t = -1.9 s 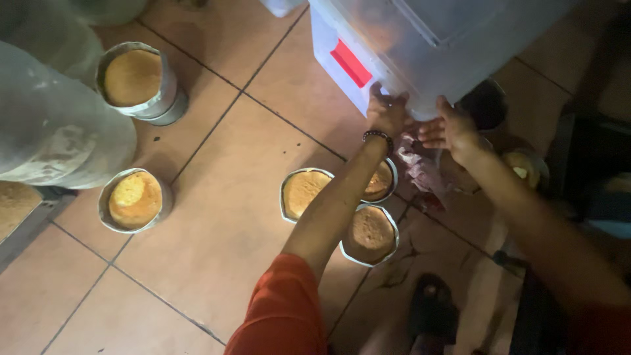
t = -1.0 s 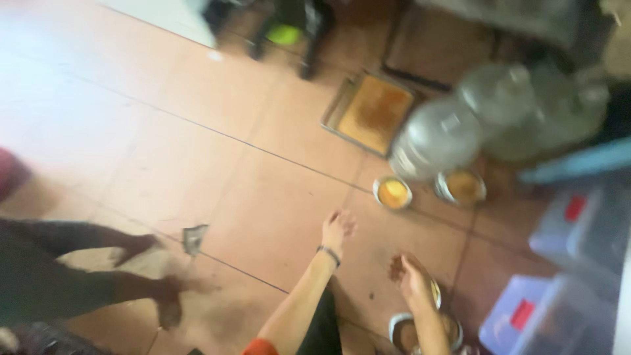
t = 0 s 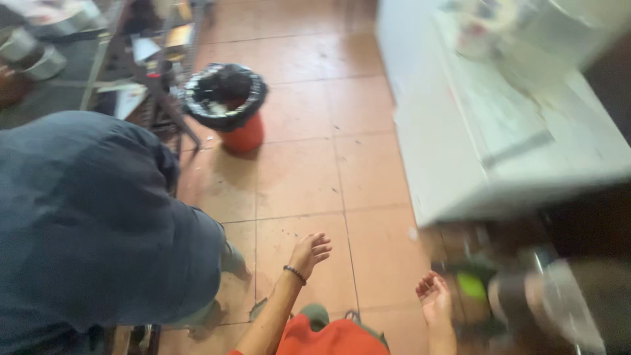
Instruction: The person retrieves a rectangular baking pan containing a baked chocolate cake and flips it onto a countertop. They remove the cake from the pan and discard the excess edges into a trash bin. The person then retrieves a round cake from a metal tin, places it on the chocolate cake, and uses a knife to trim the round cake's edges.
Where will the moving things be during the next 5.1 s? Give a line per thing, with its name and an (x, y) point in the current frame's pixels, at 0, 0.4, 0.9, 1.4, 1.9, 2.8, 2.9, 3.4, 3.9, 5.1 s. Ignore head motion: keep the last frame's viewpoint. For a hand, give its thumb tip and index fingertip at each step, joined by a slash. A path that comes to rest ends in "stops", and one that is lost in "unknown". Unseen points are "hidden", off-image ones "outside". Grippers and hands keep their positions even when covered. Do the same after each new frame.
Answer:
left hand: (316, 234)/(323, 236) (286, 141)/(292, 141) (282, 40)/(286, 41) outside outside outside outside outside outside outside
right hand: (438, 273)/(431, 267) (373, 117)/(367, 119) outside/(325, 6) outside outside outside outside outside outside unknown

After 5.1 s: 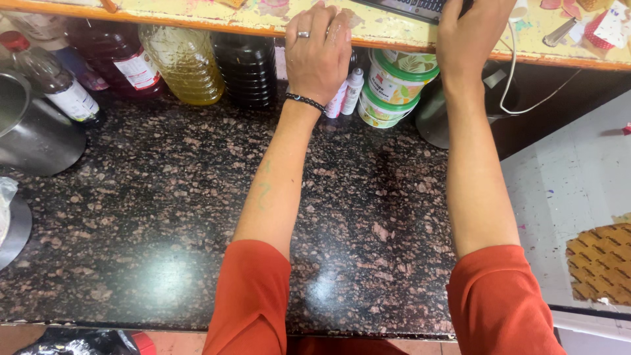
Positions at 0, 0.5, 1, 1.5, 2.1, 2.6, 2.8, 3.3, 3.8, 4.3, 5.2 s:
left hand: (347, 33)/(345, 13) (347, 31)/(342, 12) (347, 31)/(344, 12) (346, 31)/(343, 11) outside outside outside outside outside outside outside

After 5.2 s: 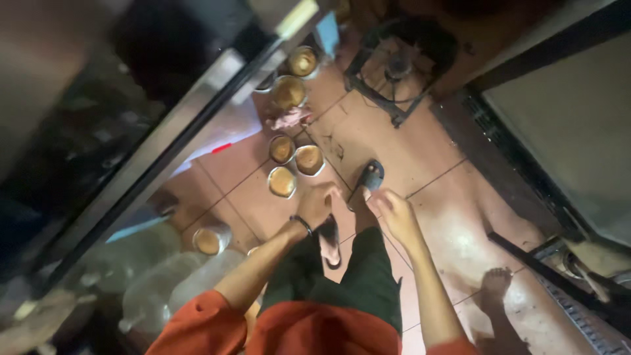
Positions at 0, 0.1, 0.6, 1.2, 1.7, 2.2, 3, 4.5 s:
rectangular metal baking pan: hidden hidden hidden hidden (327, 1) outside (264, 106) outside
rectangular chocolate cake: hidden hidden hidden hidden outside outside (265, 104) outside
small round cake tin: hidden hidden hidden (289, 37) (261, 38) (261, 38) (261, 38) hidden
left hand: (324, 196)/(336, 192) (335, 167)/(343, 166) (307, 65)/(303, 69) (291, 39)/(289, 42) (297, 46)/(295, 49) (279, 44)/(278, 47) (254, 135)/(253, 133) outside
right hand: (379, 200)/(375, 194) (364, 162)/(360, 158) (343, 92)/(336, 86) (337, 114)/(324, 105) (338, 106)/(331, 101) (346, 112)/(335, 106) (414, 181)/(413, 171) outside

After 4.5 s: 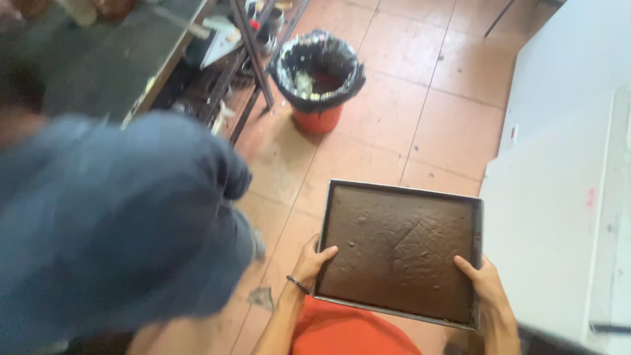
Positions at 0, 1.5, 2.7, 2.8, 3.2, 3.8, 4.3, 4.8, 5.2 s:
rectangular metal baking pan: (399, 253) outside outside outside outside outside outside outside outside
rectangular chocolate cake: (399, 252) outside hidden hidden hidden hidden outside stops
left hand: (336, 249)/(335, 234) outside outside outside outside outside outside outside outside
right hand: (457, 257)/(457, 249) outside outside outside outside outside outside outside outside

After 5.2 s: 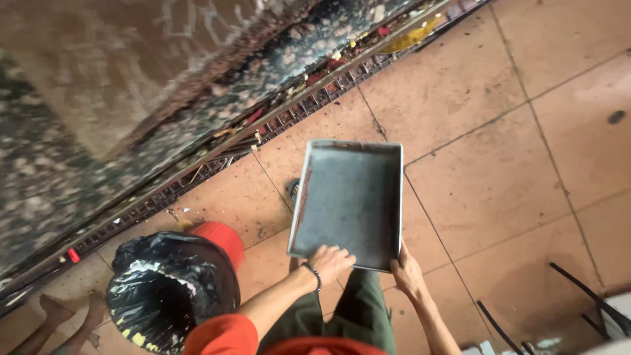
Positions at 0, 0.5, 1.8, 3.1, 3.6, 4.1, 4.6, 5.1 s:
rectangular metal baking pan: (349, 204) (293, 132) hidden hidden hidden hidden hidden hidden
brown parchment paper liner: (128, 49) (128, 49) (128, 49) outside outside outside outside (88, 221)
left hand: (340, 264)/(349, 262) (287, 150)/(288, 143) (156, 126)/(157, 128) (130, 121)/(107, 101) (136, 121)/(114, 100) (99, 160)/(104, 136) (90, 189)/(91, 159) (84, 194)/(81, 158)
right hand: (396, 262)/(400, 234) (343, 180)/(343, 170) outside outside outside outside outside outside

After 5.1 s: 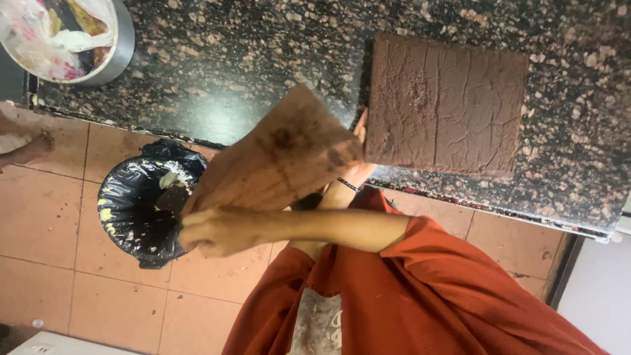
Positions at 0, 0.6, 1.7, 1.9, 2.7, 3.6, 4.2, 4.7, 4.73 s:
rectangular chocolate cake: (444, 106) (444, 106) (444, 106) (441, 110) (432, 126) (433, 119) stops
brown parchment paper liner: (276, 158) (191, 216) hidden hidden hidden hidden hidden hidden hidden
left hand: (333, 167)/(336, 147) (209, 240)/(212, 212) (354, 142)/(349, 122) (375, 79)/(366, 65) (344, 139)/(355, 111) (356, 125)/(356, 113) (429, 144)/(428, 117) (453, 149)/(454, 122) (452, 148)/(454, 122)
right hand: (200, 242)/(190, 249) (246, 209)/(227, 206) (437, 135)/(441, 116) (514, 131)/(527, 121) (507, 167)/(510, 147) (474, 167)/(492, 146) (519, 145)/(522, 143) (474, 131)/(479, 107) (468, 131)/(472, 107)

